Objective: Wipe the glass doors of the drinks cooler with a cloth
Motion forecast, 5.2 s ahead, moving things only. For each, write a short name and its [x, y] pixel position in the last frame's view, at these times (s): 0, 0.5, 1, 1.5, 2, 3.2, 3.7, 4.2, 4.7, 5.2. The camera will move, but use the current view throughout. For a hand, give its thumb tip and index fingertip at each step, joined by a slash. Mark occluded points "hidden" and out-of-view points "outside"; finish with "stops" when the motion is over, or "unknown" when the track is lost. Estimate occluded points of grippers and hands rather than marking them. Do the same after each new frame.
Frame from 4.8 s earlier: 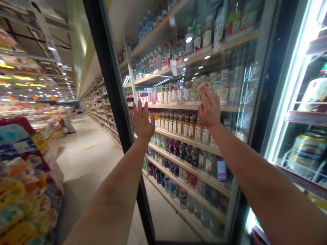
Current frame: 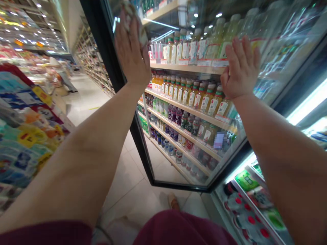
crumpled pale cloth: [133, 24] [140, 32] [142, 42] [153, 58] [158, 66] [175, 57] [188, 52] [181, 45] [165, 40] [161, 48]
left hand: [147, 51]/[137, 27] [153, 55]/[146, 36] [153, 62]/[145, 40] [155, 72]/[154, 57] [159, 80]/[162, 67] [173, 75]/[183, 64] [181, 71]/[191, 54] [179, 69]/[185, 49] [171, 66]/[172, 45] [168, 67]/[167, 49]
right hand: [224, 70]/[223, 46] [223, 72]/[222, 47] [221, 71]/[220, 46] [223, 71]/[220, 49] [222, 71]/[219, 49] [220, 47]/[220, 17] [221, 48]/[223, 17] [223, 45]/[226, 11] [220, 47]/[224, 13] [221, 49]/[224, 13]

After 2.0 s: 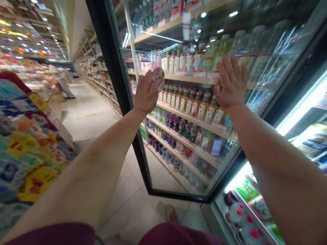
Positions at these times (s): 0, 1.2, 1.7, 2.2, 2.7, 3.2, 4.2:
crumpled pale cloth: [158, 78] [173, 70] [185, 66] [179, 60] [164, 56] [160, 62] [170, 66]
left hand: [159, 90]/[161, 78] [172, 86]/[181, 76] [179, 82]/[187, 68] [177, 81]/[183, 64] [170, 78]/[171, 60] [166, 79]/[166, 63] [170, 85]/[177, 72]
right hand: [217, 83]/[213, 64] [213, 63]/[213, 39] [215, 64]/[215, 39] [216, 61]/[218, 34] [214, 63]/[216, 36] stops

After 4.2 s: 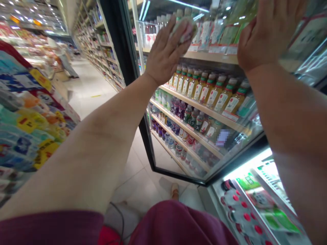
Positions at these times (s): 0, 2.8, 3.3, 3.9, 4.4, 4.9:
crumpled pale cloth: [184, 31] hidden hidden [158, 11] [177, 55] [173, 58]
black-framed glass cooler door: [200, 60] hidden hidden [207, 87] [225, 44] [208, 50]
left hand: [181, 59]/[193, 41] [180, 86]/[192, 60] [174, 79]/[190, 37] [169, 96]/[183, 48] [165, 99]/[221, 50] [163, 91]/[202, 35]

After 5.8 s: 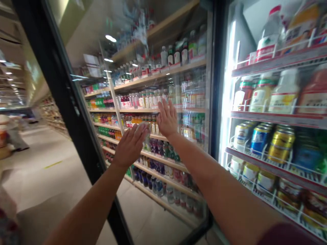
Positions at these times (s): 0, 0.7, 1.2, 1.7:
crumpled pale cloth: [144, 131] [140, 127] [140, 131] [151, 132]
left hand: [142, 139]/[149, 129] [141, 136]/[141, 129] [140, 138]/[139, 129] [144, 135]/[143, 122]
right hand: [160, 115]/[157, 103] [140, 140]/[135, 130] [144, 134]/[143, 133] [147, 139]/[149, 132]

